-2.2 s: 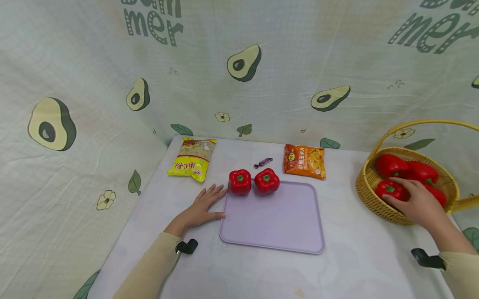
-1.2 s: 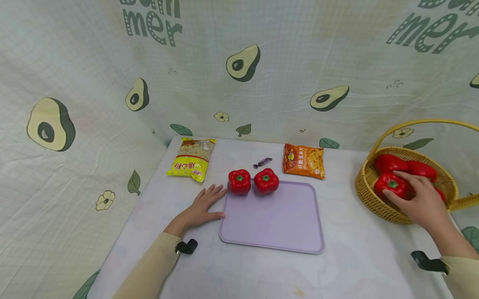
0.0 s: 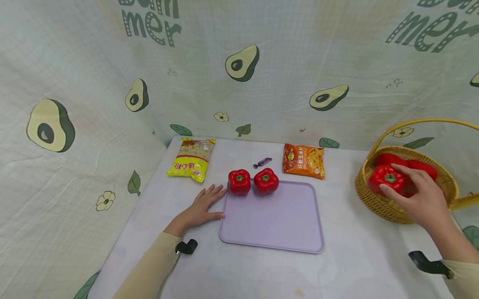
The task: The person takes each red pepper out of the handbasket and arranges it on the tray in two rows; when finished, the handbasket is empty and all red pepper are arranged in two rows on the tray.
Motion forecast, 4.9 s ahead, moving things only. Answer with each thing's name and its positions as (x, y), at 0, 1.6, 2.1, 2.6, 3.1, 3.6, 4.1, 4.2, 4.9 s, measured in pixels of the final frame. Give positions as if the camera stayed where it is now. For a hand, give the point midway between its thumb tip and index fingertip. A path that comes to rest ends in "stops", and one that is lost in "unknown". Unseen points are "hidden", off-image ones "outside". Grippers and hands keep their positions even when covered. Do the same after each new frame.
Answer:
red bell pepper: (386, 180) (338, 189) (323, 188) (311, 186) (303, 184) stops
right hand: (394, 178) (342, 189) (326, 186) (314, 183) (306, 181) (301, 182) (302, 183) stops

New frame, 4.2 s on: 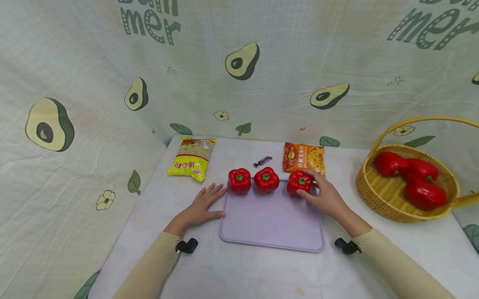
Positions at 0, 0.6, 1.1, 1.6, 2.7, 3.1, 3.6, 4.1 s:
right hand: (303, 182) (305, 183) (310, 182) (325, 182) (375, 170) (392, 163) (399, 154) (403, 154)

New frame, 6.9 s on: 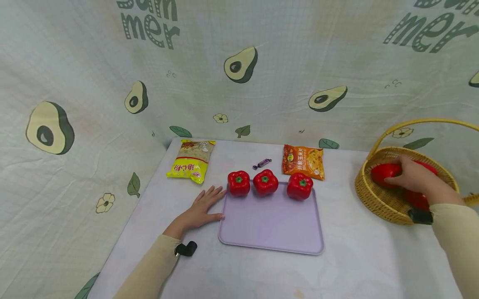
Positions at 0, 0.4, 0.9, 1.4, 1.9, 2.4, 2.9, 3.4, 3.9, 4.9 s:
red bell pepper: (386, 174) (382, 174) (381, 175) (382, 176) (384, 177) (385, 178) (388, 177) (390, 178) (391, 181) (380, 186)
right hand: (397, 173) (393, 171) (385, 171) (388, 172) (388, 172) (388, 174) (388, 175) (392, 176) (393, 179) (378, 185)

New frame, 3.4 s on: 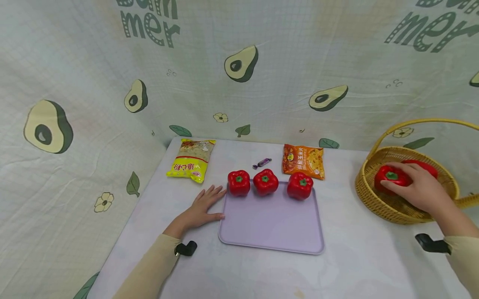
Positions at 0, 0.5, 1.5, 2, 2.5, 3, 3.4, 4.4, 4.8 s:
red bell pepper: (391, 178) (391, 180) (380, 186) (367, 192) (352, 199) (338, 206) (329, 210) (293, 212) (277, 212)
right hand: (393, 176) (393, 179) (379, 185) (366, 192) (351, 199) (335, 207) (325, 212) (290, 217) (272, 216)

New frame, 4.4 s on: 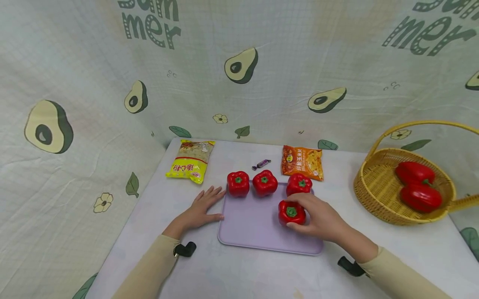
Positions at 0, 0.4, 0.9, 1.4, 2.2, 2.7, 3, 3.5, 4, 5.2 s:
red bell pepper: (292, 213) (276, 212) (259, 211) (247, 210) (236, 209) stops
right hand: (289, 217) (271, 216) (254, 215) (241, 214) (232, 213) (232, 215) (232, 216) (235, 215) (244, 211) (280, 208)

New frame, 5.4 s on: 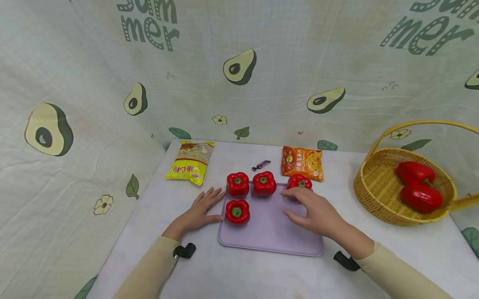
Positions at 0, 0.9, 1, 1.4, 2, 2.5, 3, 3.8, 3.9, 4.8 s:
red bell pepper: (421, 197) (421, 197) (421, 197) (421, 197) (421, 197) (421, 197) (419, 196) (407, 192) (404, 192) (400, 191)
right hand: (285, 207) (319, 202) (324, 201) (342, 198) (380, 192) (406, 191) (420, 193) (409, 191) (407, 189) (412, 196)

